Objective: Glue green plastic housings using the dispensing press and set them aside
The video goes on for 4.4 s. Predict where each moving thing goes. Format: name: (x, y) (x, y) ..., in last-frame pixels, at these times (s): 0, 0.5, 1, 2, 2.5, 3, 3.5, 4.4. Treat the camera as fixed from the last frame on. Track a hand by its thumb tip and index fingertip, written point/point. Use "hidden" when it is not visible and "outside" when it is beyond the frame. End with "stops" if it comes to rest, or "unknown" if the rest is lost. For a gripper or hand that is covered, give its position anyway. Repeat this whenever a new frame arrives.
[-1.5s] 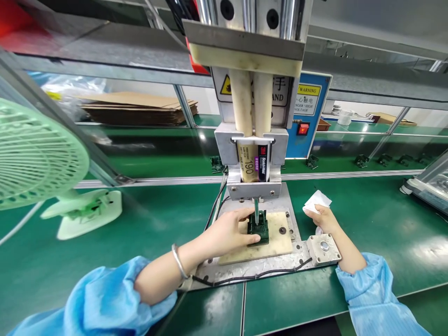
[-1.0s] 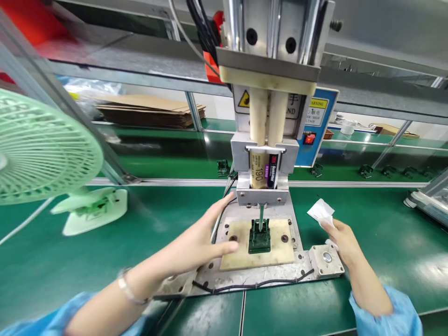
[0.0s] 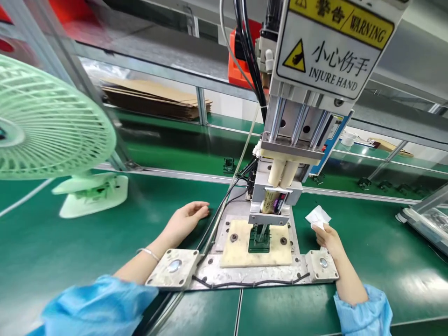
green plastic housing: (259, 239) (259, 239) (259, 239) (259, 239) (259, 239) (259, 239) (259, 239) (259, 250)
crumpled white wiping tissue: hidden hidden hidden hidden (321, 233) (325, 242) hidden hidden
left hand: (215, 206)/(211, 208) (220, 211)/(215, 211) (218, 211)/(214, 211) (218, 212)/(215, 211) (218, 213)/(214, 213) (218, 213)/(215, 212) (217, 211)/(213, 211) (269, 242)/(265, 244)
right hand: (312, 225)/(318, 232) (313, 225)/(318, 234) (315, 222)/(321, 237) (315, 223)/(320, 234) (316, 223)/(322, 237) (323, 231)/(321, 232) unknown

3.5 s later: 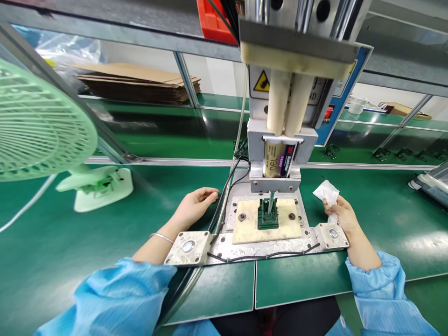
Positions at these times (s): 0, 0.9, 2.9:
green plastic housing: (267, 215) (266, 227) (282, 319)
left hand: (221, 192)/(218, 193) (276, 219)/(272, 220) outside/(274, 281)

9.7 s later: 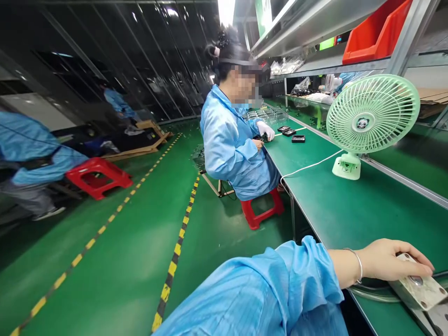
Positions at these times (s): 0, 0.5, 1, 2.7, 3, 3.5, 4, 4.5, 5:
left hand: (437, 280)/(433, 271) (422, 264)/(420, 262) outside unknown

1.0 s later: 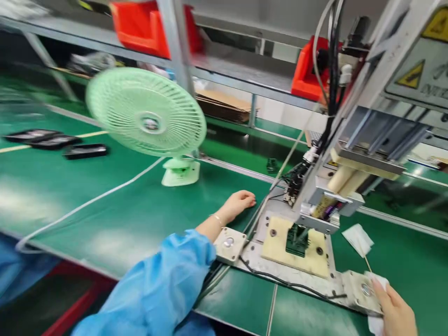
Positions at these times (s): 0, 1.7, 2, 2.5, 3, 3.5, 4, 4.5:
green plastic housing: (297, 241) (297, 241) (297, 241) (297, 241) (297, 241) (299, 234) (289, 278) (299, 333)

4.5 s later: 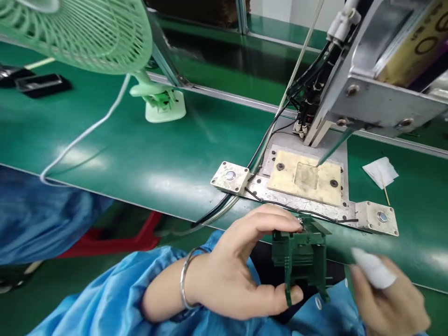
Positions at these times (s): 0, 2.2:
green plastic housing: (300, 259) (272, 303)
left hand: (296, 300)/(304, 236) (291, 260)/(279, 292)

